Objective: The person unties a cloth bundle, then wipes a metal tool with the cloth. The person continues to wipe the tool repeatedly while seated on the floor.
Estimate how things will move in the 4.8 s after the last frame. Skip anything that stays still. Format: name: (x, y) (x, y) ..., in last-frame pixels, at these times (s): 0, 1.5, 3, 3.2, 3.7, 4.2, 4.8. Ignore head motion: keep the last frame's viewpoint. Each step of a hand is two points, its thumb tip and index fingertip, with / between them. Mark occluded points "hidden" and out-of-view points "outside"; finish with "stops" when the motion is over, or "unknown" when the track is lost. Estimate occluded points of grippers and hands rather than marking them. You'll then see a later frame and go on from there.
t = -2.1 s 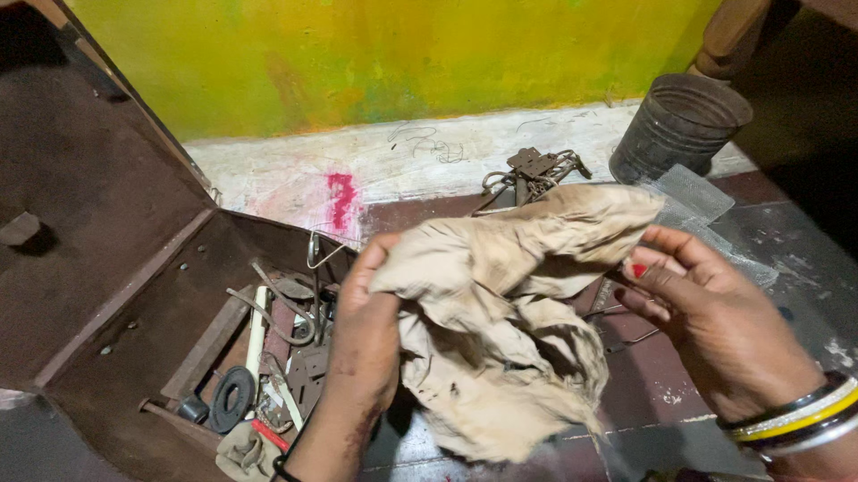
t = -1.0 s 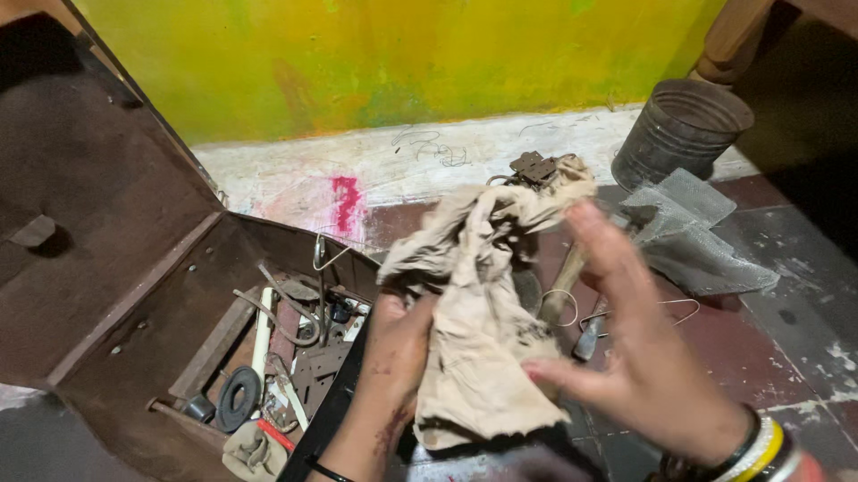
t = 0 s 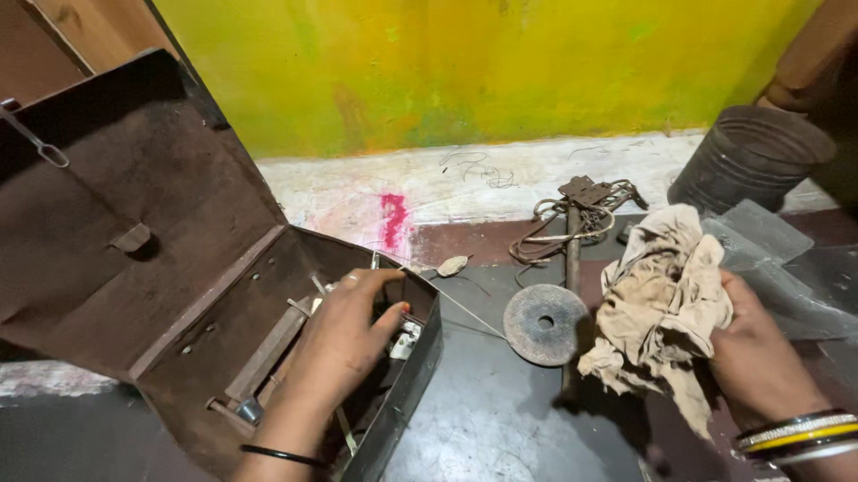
beige cloth rag: (660, 305) (584, 398) stops
twine bundle wound on a thin stick: (453, 265) (415, 261) (543, 303) (532, 320) (544, 327) stops
left hand: (403, 305)/(396, 273) (380, 267)/(375, 259) (511, 320)/(520, 312) (505, 318)/(515, 309) (511, 321)/(524, 324) (531, 352)/(538, 324) (536, 359)/(543, 331)
right hand: (678, 309)/(677, 273) (449, 278)/(434, 253) (577, 355)/(573, 315) (579, 360)/(570, 323) (576, 355)/(550, 327) (572, 360)/(557, 328) (565, 357)/(569, 342)

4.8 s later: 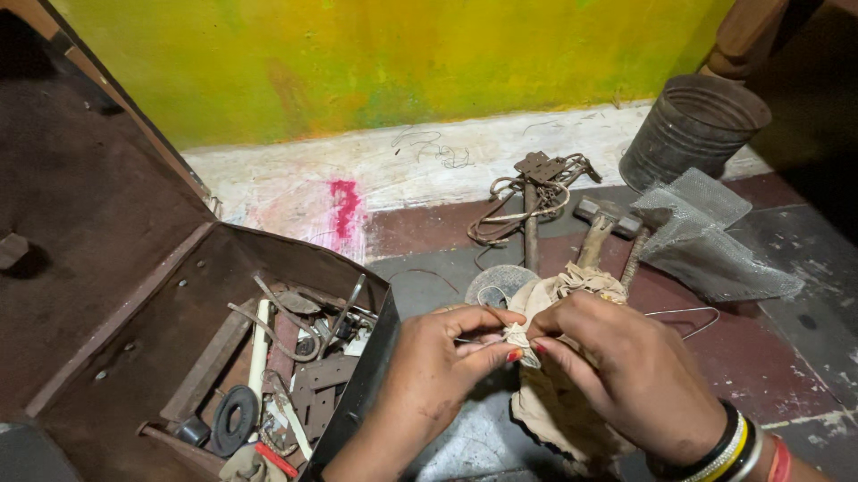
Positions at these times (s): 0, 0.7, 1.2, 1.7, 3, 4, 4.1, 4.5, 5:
twine bundle wound on a thin stick: (520, 341) (524, 341) (518, 342) (507, 350) (530, 325) (543, 328) (544, 325) (539, 326) (533, 314)
left hand: (512, 352)/(517, 322) (509, 352)/(507, 322) (514, 362)/(512, 327) (519, 366)/(508, 333) (488, 334)/(480, 292) (526, 357)/(528, 351) (513, 366)/(515, 355) (499, 326)/(504, 310) (498, 332)/(479, 323)
right hand: (542, 349)/(545, 332) (556, 332)/(551, 318) (544, 365)/(545, 360) (553, 327)/(540, 332) (545, 345)/(538, 314) (554, 349)/(561, 323) (552, 345)/(561, 326) (551, 349)/(554, 328) (552, 336)/(545, 325)

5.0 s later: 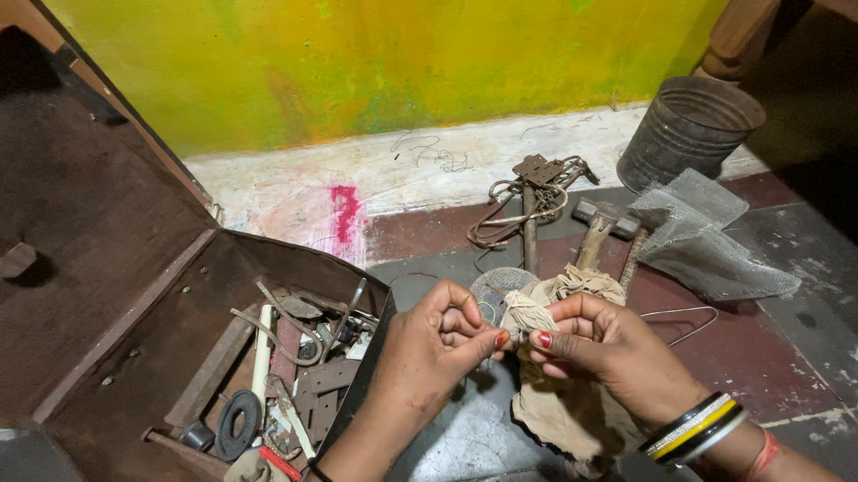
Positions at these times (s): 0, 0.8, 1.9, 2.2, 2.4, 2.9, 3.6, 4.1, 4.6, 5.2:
twine bundle wound on a thin stick: (528, 316) (515, 323) (505, 353) (502, 339) (503, 340) (482, 324) (468, 305) (491, 322) (502, 338) (512, 348)
left hand: (494, 334)/(474, 326) (499, 326)/(514, 285) (524, 370)/(511, 331) (517, 355)/(505, 319) (514, 358)/(504, 322) (486, 323)/(482, 303) (457, 299)/(458, 293) (480, 310)/(501, 303) (502, 348)/(514, 294) (497, 364)/(515, 336)
right hand: (547, 337)/(541, 326) (534, 339)/(510, 332) (540, 341)/(524, 328) (530, 344)/(514, 323) (539, 337)/(526, 325) (532, 340)/(523, 344) (521, 354)/(517, 349) (538, 334)/(526, 344) (526, 357)/(519, 369) (560, 323)/(562, 320)

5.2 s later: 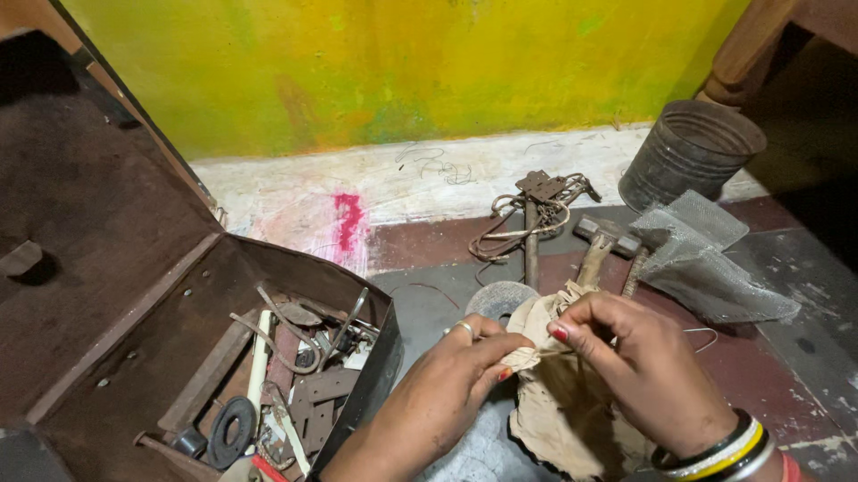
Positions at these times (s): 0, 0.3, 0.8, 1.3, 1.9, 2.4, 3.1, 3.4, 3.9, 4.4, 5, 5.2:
twine bundle wound on a thin stick: (520, 357) (528, 362) (503, 344) (474, 312) (501, 341) (514, 358) (521, 376) (515, 379) (492, 316) (471, 304) (459, 297) (496, 326)
left hand: (505, 373)/(523, 346) (512, 369)/(538, 342) (503, 336)/(516, 326) (453, 308)/(463, 304) (501, 330)/(524, 318) (507, 351)/(519, 343) (512, 392)/(514, 366) (520, 401)/(516, 369) (481, 315)/(487, 299) (459, 301)/(469, 293) (439, 292)/(450, 292) (477, 316)/(494, 307)
right hand: (568, 334)/(570, 330) (576, 325)/(566, 342) (550, 334)/(535, 341) (522, 374)/(506, 369) (554, 343)/(551, 347) (544, 359)/(550, 331) (557, 388)/(545, 366) (559, 371)/(554, 354) (537, 354)/(522, 369) (580, 312)/(557, 314) (524, 391)/(509, 407) (534, 354)/(527, 373)

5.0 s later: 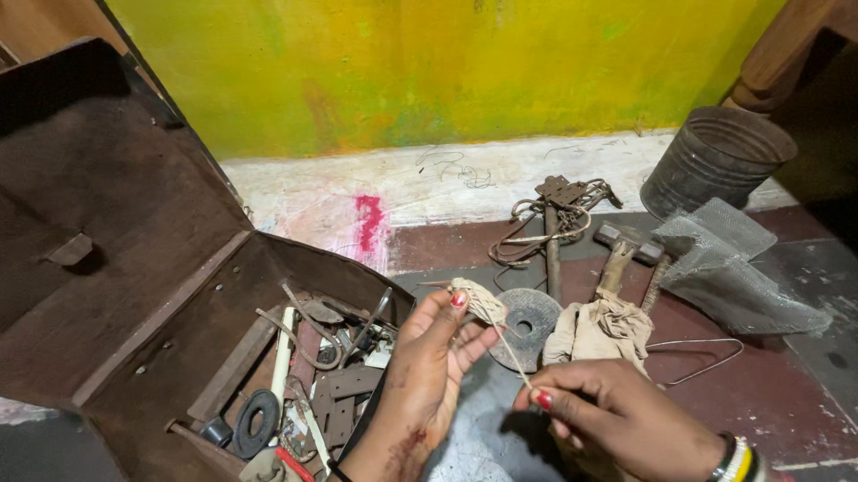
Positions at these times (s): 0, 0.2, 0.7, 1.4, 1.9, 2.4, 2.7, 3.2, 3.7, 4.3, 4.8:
twine bundle wound on a thin stick: (479, 301) (515, 331) (529, 346) (480, 317) (510, 339) (546, 374) (559, 380) (491, 309) (506, 315) (531, 345) (540, 367)
left hand: (460, 296)/(470, 296) (496, 321)/(514, 312) (516, 355)/(530, 322) (473, 309)/(496, 285) (503, 336)/(522, 310) (536, 372)/(563, 351) (549, 388)/(566, 358) (480, 308)/(495, 279) (488, 309)/(508, 286) (543, 369)/(538, 312) (527, 388)/(553, 352)
right hand: (542, 397)/(527, 412) (553, 360)/(545, 378) (566, 361)/(558, 376) (591, 345)/(598, 358) (640, 284)/(638, 271) (624, 290)/(624, 276) (614, 294)/(610, 285) (574, 334)/(564, 324) (549, 362)/(535, 371) (554, 360)/(552, 351) (588, 331)/(594, 320)

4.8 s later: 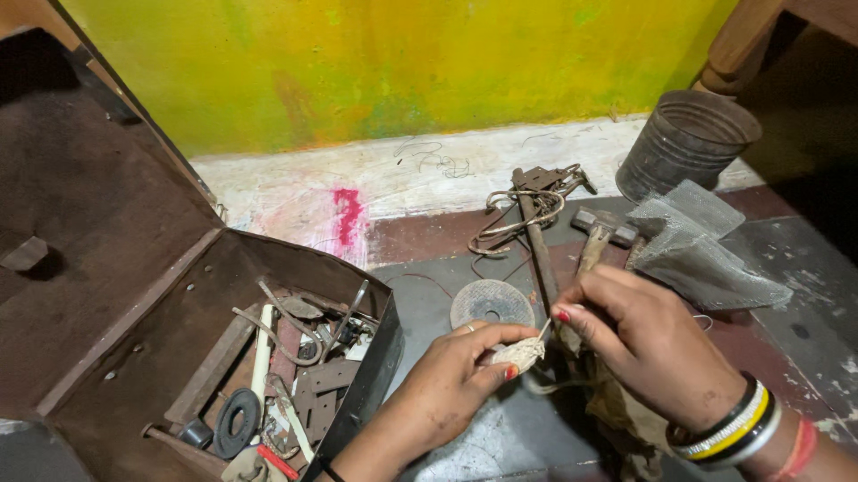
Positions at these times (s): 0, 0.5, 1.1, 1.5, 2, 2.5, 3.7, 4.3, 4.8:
twine bundle wound on a thin stick: (517, 355) (507, 331) (506, 323) (493, 325) (523, 358) (525, 368) (469, 297) (514, 358) (531, 385)
left hand: (505, 377)/(530, 340) (500, 344)/(521, 294) (491, 330)/(504, 291) (488, 337)/(499, 298) (509, 376)/(534, 338) (512, 382)/(537, 343) (456, 300)/(462, 268) (502, 374)/(527, 313) (521, 398)/(544, 357)
right hand: (563, 317)/(569, 306) (569, 303)/(577, 308) (523, 353)/(522, 345) (538, 330)/(532, 328) (582, 285)/(574, 291) (580, 285)/(572, 293) (511, 364)/(501, 381) (537, 363)/(550, 348) (556, 341)/(562, 329)

